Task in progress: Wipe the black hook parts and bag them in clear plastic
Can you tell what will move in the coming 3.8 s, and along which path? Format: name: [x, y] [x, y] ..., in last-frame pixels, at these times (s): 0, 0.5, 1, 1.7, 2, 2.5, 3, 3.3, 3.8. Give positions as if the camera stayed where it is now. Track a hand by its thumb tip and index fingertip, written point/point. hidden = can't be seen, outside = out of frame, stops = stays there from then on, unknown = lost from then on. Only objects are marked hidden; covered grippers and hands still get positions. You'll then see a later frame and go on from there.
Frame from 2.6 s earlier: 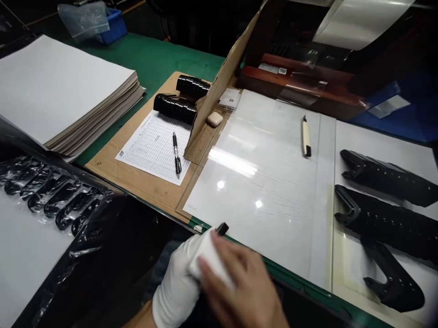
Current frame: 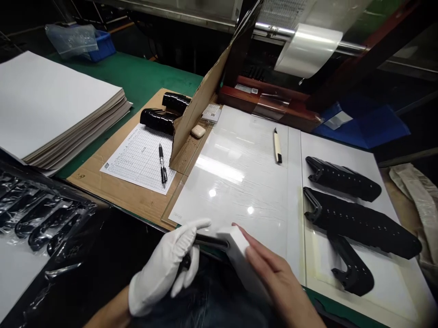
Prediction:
white sponge pad: [241, 257] [224, 252] [237, 220] [228, 231] [220, 241] [249, 260] [203, 247] [219, 228] [220, 221]
black hook part: [204, 242] [213, 263] [211, 244] [209, 251] [205, 256] [212, 255] [216, 228] [191, 243] [190, 245]
left hand: [198, 226]/[208, 224] [201, 227]/[210, 225] [212, 225]/[220, 260] [215, 239]/[214, 265] [213, 240]/[211, 269] [217, 256]/[224, 247] [203, 233]/[201, 235] [211, 237]/[216, 232] [204, 241]/[209, 223]
right hand: [241, 248]/[232, 228] [242, 260]/[224, 238] [233, 243]/[226, 222] [235, 246]/[223, 225] [237, 249]/[224, 227] [273, 244]/[249, 222] [216, 270]/[199, 256] [215, 256]/[197, 239] [218, 251]/[204, 230]

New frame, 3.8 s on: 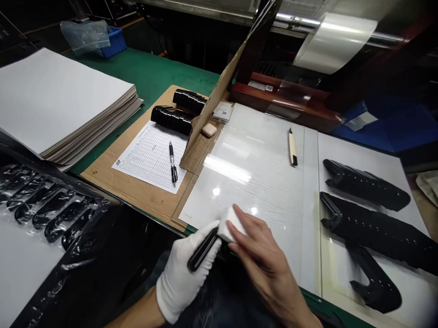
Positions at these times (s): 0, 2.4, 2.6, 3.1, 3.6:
white sponge pad: [231, 225] [223, 159] stops
black hook part: [204, 250] [293, 250] [249, 207] [215, 198] [270, 199]
clear plastic film from a roll: [291, 98] [291, 98] [291, 98] [291, 107] [290, 133]
left hand: [218, 246]/[223, 228] [322, 248]/[304, 235] [258, 203]/[251, 190] [213, 173]/[225, 196] [284, 170]/[258, 188]

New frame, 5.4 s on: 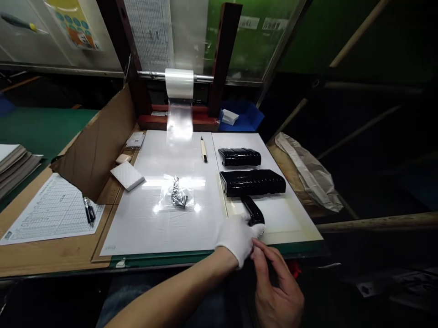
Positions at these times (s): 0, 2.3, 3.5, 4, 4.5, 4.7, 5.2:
white sponge pad: [127, 176] [139, 277] [168, 228] [150, 245] [171, 231] [179, 229] [160, 257]
black hook part: hidden hidden [139, 265] [138, 269] [146, 257] [152, 252] [143, 271]
right hand: [255, 251]/[251, 241] [148, 275]/[129, 261] [164, 245]/[150, 232] [155, 259]/[133, 250] [163, 253]/[151, 236] [172, 247]/[162, 231] [151, 258]/[150, 248]

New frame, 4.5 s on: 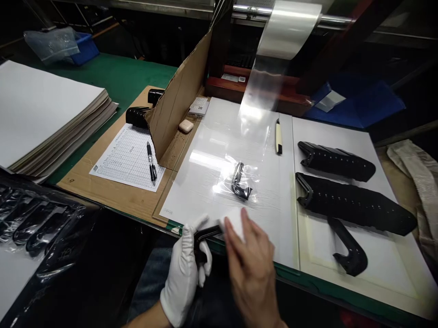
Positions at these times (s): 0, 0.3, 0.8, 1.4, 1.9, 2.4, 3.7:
white sponge pad: [234, 224] [243, 225] [226, 249] [226, 223] [234, 219] [233, 222] [194, 249]
black hook part: [204, 239] [210, 236] [205, 257] [205, 224] [209, 239] [206, 246] [207, 227]
left hand: [190, 223]/[204, 220] [201, 224]/[209, 222] [198, 232]/[206, 224] [200, 213]/[212, 246] [211, 231]/[215, 261] [210, 236]/[213, 264] [200, 236]/[206, 235]
right hand: [225, 246]/[218, 224] [236, 244]/[228, 223] [230, 258]/[215, 236] [226, 240]/[230, 215] [232, 242]/[218, 221] [232, 243]/[219, 221] [203, 265]/[183, 250]

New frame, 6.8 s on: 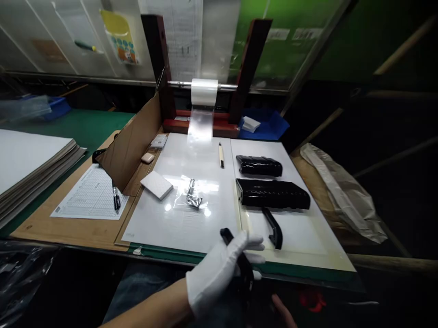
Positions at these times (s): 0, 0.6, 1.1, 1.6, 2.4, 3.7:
black hook part: [192, 194] [192, 194] [192, 194] [191, 210] [191, 215] [191, 215]
black hook part: [240, 261] [197, 177] [194, 182] stops
clear plastic film from a roll: [198, 150] [198, 150] [195, 157] [193, 161] [198, 157] [204, 162]
left hand: [252, 227]/[266, 240] [178, 215]/[182, 197] [178, 206]/[178, 207] [184, 209]/[182, 211] [197, 189]/[200, 182] [190, 159]/[191, 151]

